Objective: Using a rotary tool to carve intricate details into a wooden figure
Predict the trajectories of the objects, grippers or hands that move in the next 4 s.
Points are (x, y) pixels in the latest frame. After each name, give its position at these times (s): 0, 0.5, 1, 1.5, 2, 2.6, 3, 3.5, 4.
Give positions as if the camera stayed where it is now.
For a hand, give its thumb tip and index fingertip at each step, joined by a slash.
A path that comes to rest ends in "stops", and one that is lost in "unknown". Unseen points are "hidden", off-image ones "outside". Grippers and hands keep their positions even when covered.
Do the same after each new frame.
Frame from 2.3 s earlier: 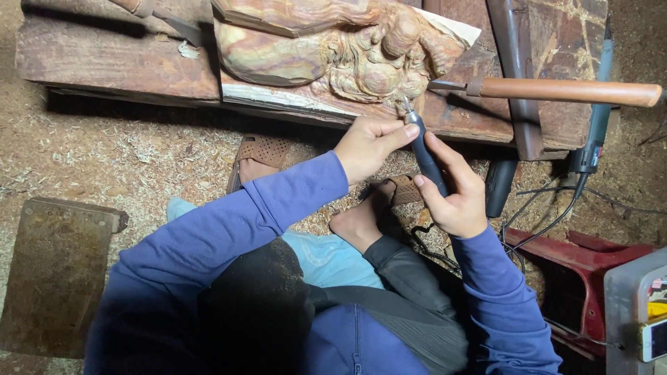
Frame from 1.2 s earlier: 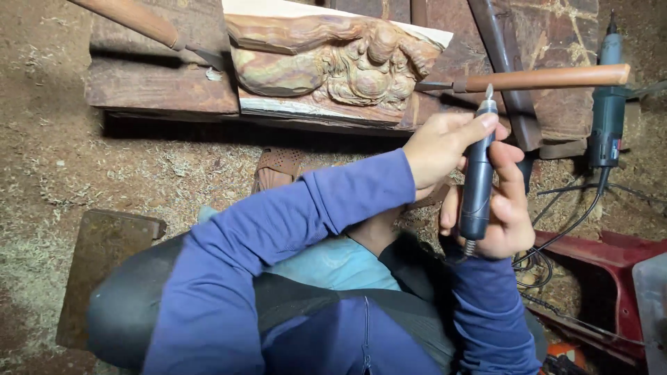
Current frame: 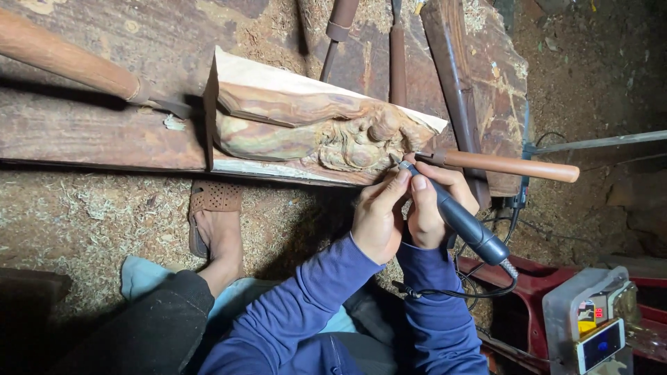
left hand: (406, 173)/(417, 180) (402, 168)/(414, 175) (421, 170)/(431, 178) (409, 169)/(421, 179) (418, 175)/(427, 179) (421, 175)/(431, 181) (415, 171)/(428, 177) (416, 178)/(427, 185) (407, 178)/(419, 188)

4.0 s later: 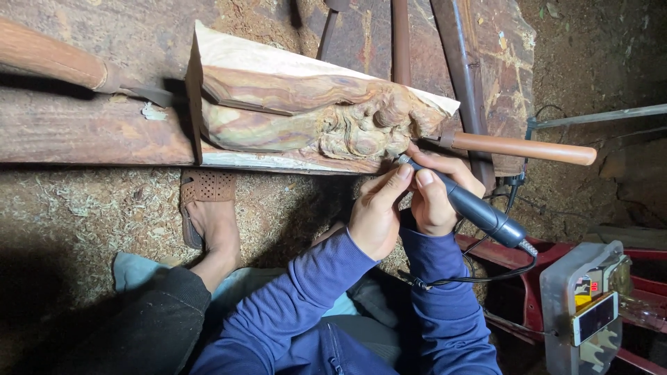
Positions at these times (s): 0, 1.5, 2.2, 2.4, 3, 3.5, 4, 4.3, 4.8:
slim dark blue rotary carving tool: (466, 204) (451, 213) (452, 215) (452, 213) (457, 211) (465, 216) (465, 204) (469, 198) (461, 207)
left hand: (408, 166)/(421, 177) (395, 178)/(411, 179) (402, 175)/(414, 178) (398, 177)/(412, 178) (399, 174)/(411, 176) (412, 180)/(423, 184) (402, 171)/(414, 174) stops
right hand: (425, 172)/(423, 157) (411, 181)/(410, 169) (411, 178)/(413, 166) (415, 180)/(417, 168) (419, 175)/(418, 164) (422, 176)/(421, 164) (417, 172)/(417, 158) (425, 170)/(423, 157) (418, 176)/(415, 161)

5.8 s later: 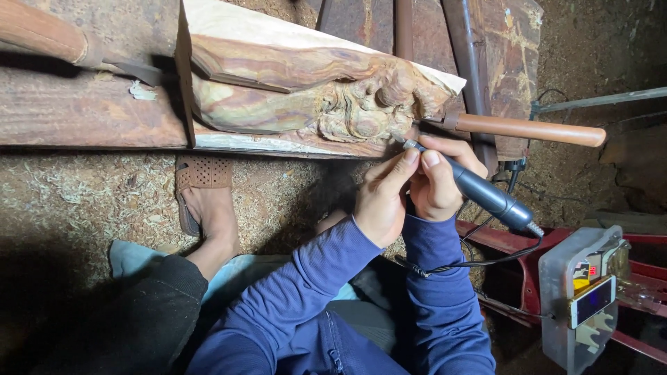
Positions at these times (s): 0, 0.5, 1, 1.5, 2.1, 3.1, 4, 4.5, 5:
slim dark blue rotary carving tool: (473, 187) (451, 186) (453, 191) (453, 187) (468, 197) (455, 192) (451, 184) stops
left hand: (414, 151)/(425, 155) (394, 153)/(405, 156) (400, 157)/(412, 163) (400, 155)/(411, 156) (417, 156)/(429, 156) (404, 160)/(416, 162) (395, 149)/(408, 158) (407, 153)/(417, 159) (396, 149)/(409, 157)
right hand: (430, 153)/(429, 139) (409, 158)/(409, 144) (414, 161)/(413, 148) (414, 156)/(413, 144) (429, 157)/(428, 144) (414, 161)/(413, 148) (409, 155)/(410, 143) (416, 157)/(413, 142) (407, 153)/(410, 143)

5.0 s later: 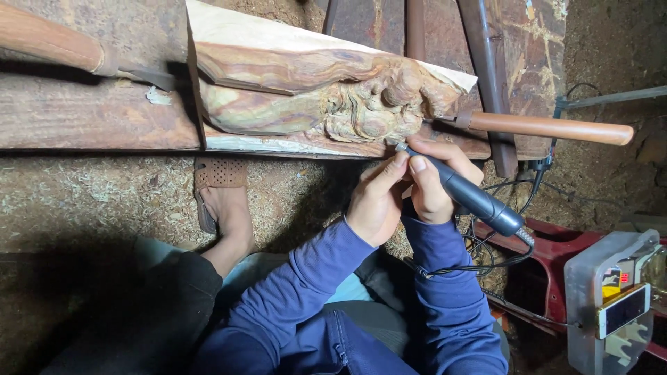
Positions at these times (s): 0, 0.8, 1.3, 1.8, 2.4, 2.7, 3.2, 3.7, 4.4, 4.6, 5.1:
slim dark blue rotary carving tool: (463, 191) (471, 176) (466, 175) (471, 163) (465, 173) (462, 172) (464, 172) (465, 172) (467, 165) (464, 162) (444, 203)
left hand: (405, 153)/(419, 161) (427, 155)/(436, 157) (417, 151)/(425, 153) (422, 148)/(431, 160) (416, 150)/(428, 151) (409, 151)/(419, 150) (419, 150)/(428, 151) (420, 151)/(430, 154) (419, 150)/(429, 154) (421, 150)/(431, 157) (401, 159)/(412, 163)
right hand: (418, 157)/(420, 146) (436, 160)/(425, 142) (424, 157)/(418, 140) (433, 152)/(417, 135) (425, 158)/(417, 141) (422, 155)/(415, 141) (427, 156)/(417, 142) (428, 157)/(417, 141) (428, 154)/(415, 139) (428, 152)/(413, 137) (412, 175)/(413, 151)

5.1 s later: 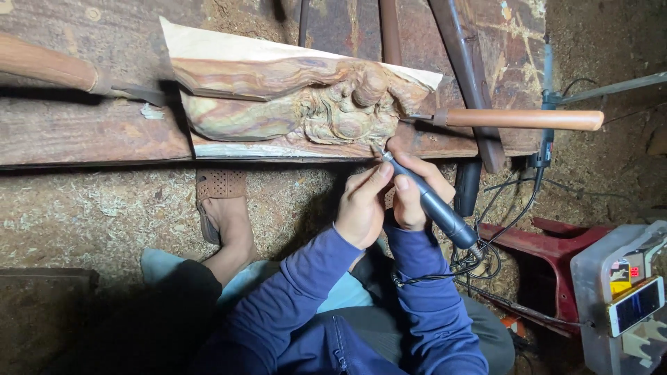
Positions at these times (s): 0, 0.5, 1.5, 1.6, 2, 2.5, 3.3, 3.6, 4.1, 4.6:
slim dark blue rotary carving tool: (431, 203) (418, 200) (435, 202) (434, 201) (421, 195) (422, 191) (417, 192) (417, 193) (415, 190) (428, 204)
left hand: (388, 165)/(399, 168) (377, 163)/(390, 167) (406, 174)/(414, 190) (399, 174)/(406, 166) (383, 161)/(390, 148) (385, 160)/(389, 153) (385, 160)/(391, 150) (383, 160)/(388, 152) (382, 160)/(388, 166) (407, 169)/(411, 185)
right hand: (398, 178)/(399, 157) (385, 175)/(389, 157) (452, 216)/(426, 156) (439, 209)/(421, 163) (409, 192)/(399, 165) (413, 187)/(404, 158) (404, 186)/(397, 160) (408, 187)/(400, 161) (409, 184)/(399, 158) (423, 197)/(411, 163)

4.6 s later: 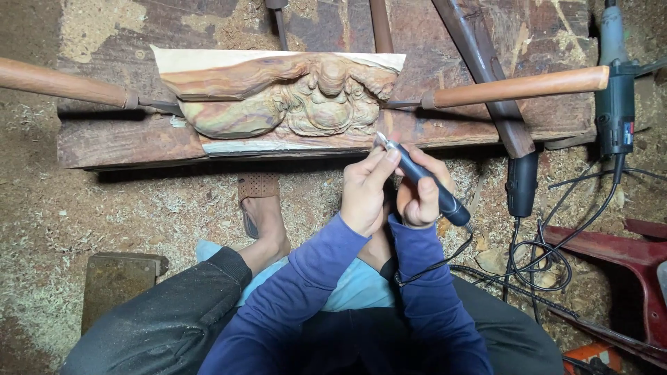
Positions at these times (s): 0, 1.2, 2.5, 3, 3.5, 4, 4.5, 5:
slim dark blue rotary carving tool: (429, 184) (401, 201) (389, 200) (419, 192) (412, 186) (413, 185) stops
left hand: (398, 151)/(407, 167) (374, 149)/(384, 162) (371, 155)/(392, 152) (386, 159)/(397, 159) (380, 148)/(391, 159) stops
right hand: (425, 179)/(413, 146) (384, 185)/(394, 159) (366, 189)/(377, 163) (421, 193)/(416, 163) (409, 187)/(403, 164) (412, 184)/(405, 162) stops

